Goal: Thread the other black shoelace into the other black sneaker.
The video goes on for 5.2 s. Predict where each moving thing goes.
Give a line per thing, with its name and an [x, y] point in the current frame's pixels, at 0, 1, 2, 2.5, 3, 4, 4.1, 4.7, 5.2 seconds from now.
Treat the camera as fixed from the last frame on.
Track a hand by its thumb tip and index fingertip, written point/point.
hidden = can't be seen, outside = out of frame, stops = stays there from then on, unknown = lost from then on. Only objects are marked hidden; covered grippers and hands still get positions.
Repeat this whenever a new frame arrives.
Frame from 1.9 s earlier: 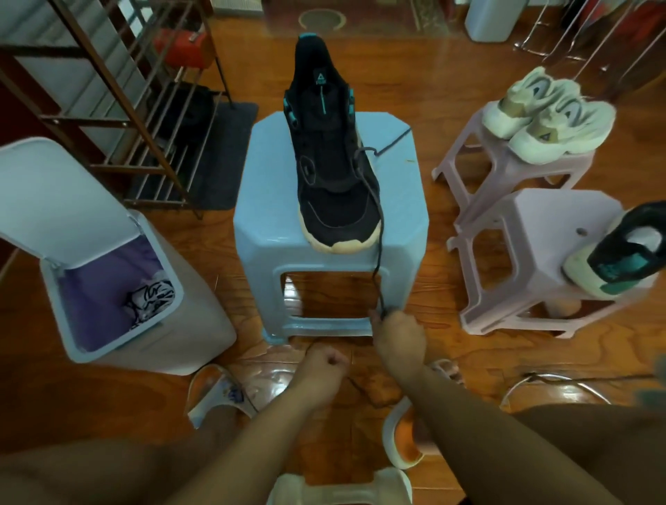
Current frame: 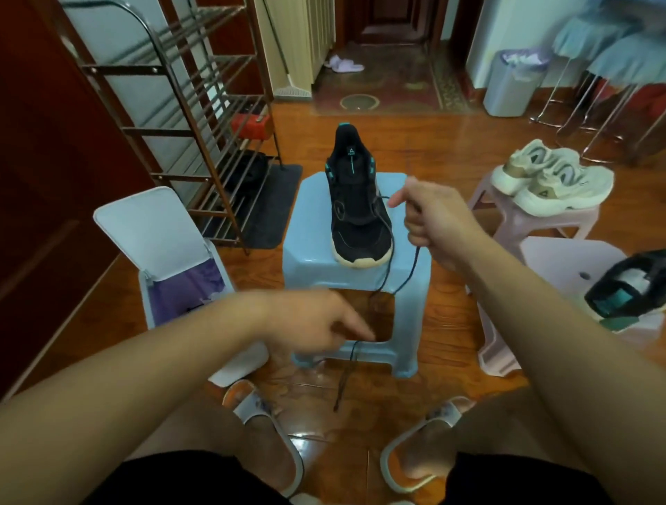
black sneaker with teal accents: [357, 203] [346, 204] [343, 196] [339, 191] [334, 180] [308, 115] stops
black shoelace: [401, 276] [374, 208] [368, 216] [359, 216] [358, 210] [366, 166] [364, 149] [338, 88] [336, 102]
left hand: [341, 338]/[374, 334] [345, 214]/[343, 202] [350, 200]/[353, 204] [349, 216]/[355, 198] [356, 206]/[357, 205] [289, 72]/[296, 68] [295, 55]/[303, 46] outside [316, 7]/outside
right hand: [403, 190]/[392, 200] [375, 213]/[371, 214] [372, 220]/[370, 223] [360, 216]/[361, 218] [350, 212]/[362, 212] [374, 98]/[360, 117] [365, 57]/[349, 85] outside/[311, 16] [314, 13]/[310, 54]

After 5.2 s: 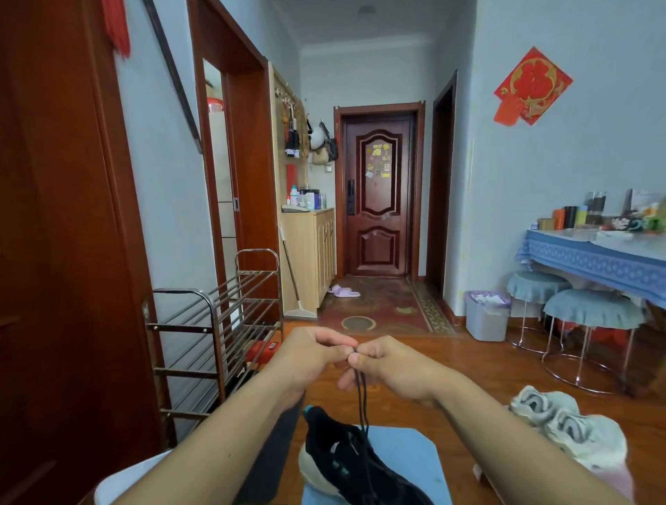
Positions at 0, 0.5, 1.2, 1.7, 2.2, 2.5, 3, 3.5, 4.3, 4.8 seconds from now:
black sneaker with teal accents: [359, 466] [379, 490] [334, 494] [344, 490] [344, 490] [338, 495] [333, 499] [339, 490] stops
black shoelace: [363, 416] [367, 423] [344, 375] [363, 394] [345, 459] [350, 480] [339, 490] [341, 401] [335, 360] [337, 359]
left hand: [348, 351]/[356, 345] [346, 478]/[360, 440] [337, 395]/[350, 407] [361, 423]/[366, 443] [345, 428]/[351, 428] outside/[307, 499] outside outside [337, 465]/[340, 464] [328, 319]/[333, 329]
right hand: [347, 354]/[343, 375] [354, 338]/[348, 361] [386, 266]/[373, 270] [366, 301]/[358, 303] [338, 431]/[343, 457] [334, 425]/[333, 450] [333, 428]/[329, 450] [356, 330]/[347, 341] [335, 290]/[331, 306] [328, 266]/[324, 292]

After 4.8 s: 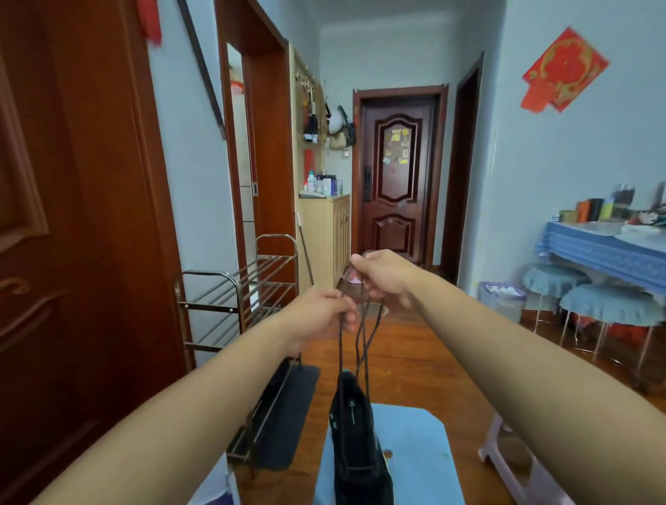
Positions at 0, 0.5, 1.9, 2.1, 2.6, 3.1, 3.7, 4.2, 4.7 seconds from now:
black sneaker with teal accents: [359, 453] hidden [359, 451] [378, 475] [374, 468] [374, 468] [374, 468] [376, 476] [376, 475]
black shoelace: [359, 338] [350, 270] [364, 468] [374, 465] [332, 479] [351, 481] [338, 501] [344, 493] [351, 491]
left hand: [352, 303]/[356, 312] [322, 136]/[339, 142] [331, 437]/[336, 455] [349, 449]/[356, 466] [290, 467]/[281, 489] [337, 437]/[345, 449] [358, 463]/[358, 458] [354, 462]/[349, 474] [357, 454]/[354, 465]
right hand: [352, 254]/[348, 278] [365, 125]/[355, 138] [388, 432]/[381, 446] [404, 445]/[400, 465] [431, 454]/[414, 443] [365, 454]/[365, 457] [361, 458]/[362, 465] [376, 458]/[368, 450] [364, 462]/[357, 445]

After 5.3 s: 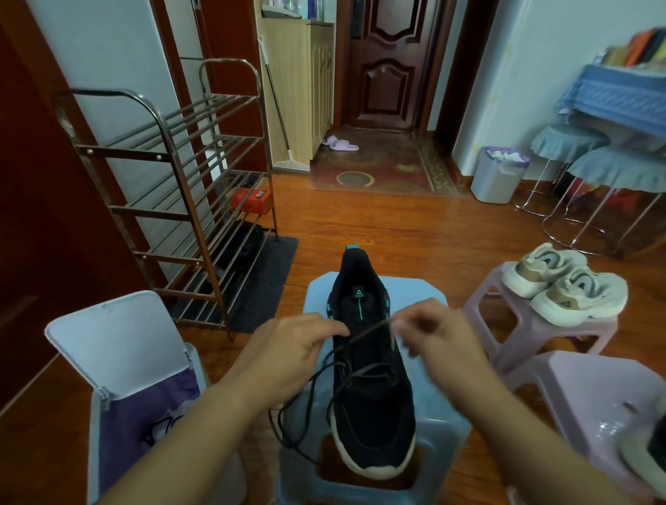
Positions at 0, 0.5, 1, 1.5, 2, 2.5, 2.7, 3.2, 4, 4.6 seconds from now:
black shoelace: [338, 359] [335, 360] [374, 340] [374, 352] [363, 358] [354, 355] [350, 364] [357, 360] [363, 356] [364, 356]
left hand: [321, 329]/[350, 326] [323, 330]/[351, 332] [301, 332]/[344, 333] [334, 326]/[363, 315] [363, 349]/[378, 350] [342, 323]/[347, 326] [338, 325]/[341, 329] [349, 331]/[352, 335] [344, 323]/[350, 334] [331, 338]/[323, 331]
right hand: [399, 324]/[395, 325] [357, 352]/[351, 335] [521, 337]/[530, 348] [425, 390]/[408, 408] [363, 352]/[373, 292] [371, 349]/[369, 351] [364, 361]/[353, 370] [365, 345]/[366, 328] [383, 325]/[383, 336] [378, 344]/[385, 306]

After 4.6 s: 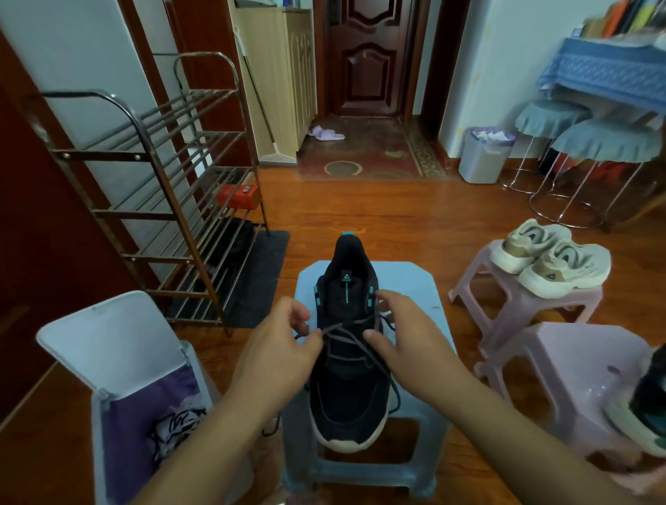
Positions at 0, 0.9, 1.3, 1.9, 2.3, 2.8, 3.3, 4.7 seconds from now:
black sneaker with teal accents: [349, 349] [347, 349] [344, 342] [348, 340] [349, 342] [353, 342] [353, 330] [349, 344]
black shoelace: [352, 338] [349, 361] [357, 337] [351, 325] [372, 323] [393, 318] [427, 370] [379, 349]
left hand: [318, 324]/[310, 317] [350, 410]/[358, 406] [370, 376]/[369, 357] [368, 369]/[370, 360] [364, 366]/[369, 362] [353, 341]/[349, 328] [426, 375]/[444, 390] [361, 308]/[365, 303]
right hand: [365, 326]/[370, 289] [395, 375]/[383, 378] [400, 322]/[402, 333] [362, 329]/[368, 330] [443, 323]/[439, 325] [540, 301]/[516, 286] [468, 260]/[460, 246] [393, 313]/[386, 331]

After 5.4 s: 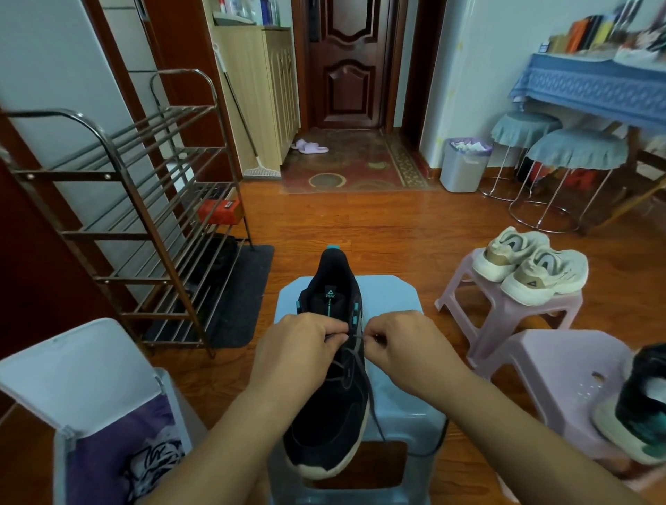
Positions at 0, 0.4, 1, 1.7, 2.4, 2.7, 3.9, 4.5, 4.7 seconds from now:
black sneaker with teal accents: [331, 367] [330, 366] [328, 366] [328, 366] [325, 364] [325, 366] [324, 368] [321, 365] [316, 364]
black shoelace: [354, 364] [357, 359] [320, 329] [327, 345] [282, 337] [277, 352] [299, 352] stops
left hand: [343, 327]/[352, 317] [344, 331]/[350, 319] [222, 274]/[229, 267] [311, 329]/[299, 334] [179, 325]/[176, 338] [223, 323]/[234, 311] [296, 329]/[285, 322] [304, 324]/[300, 333] [299, 318]/[299, 325]
right hand: [365, 334]/[372, 351] [361, 342]/[353, 355] [376, 338]/[336, 303] [369, 328]/[333, 304] [374, 321]/[334, 305] [370, 319]/[331, 305] [364, 311]/[342, 299] [343, 312]/[325, 299] [336, 316]/[319, 302]

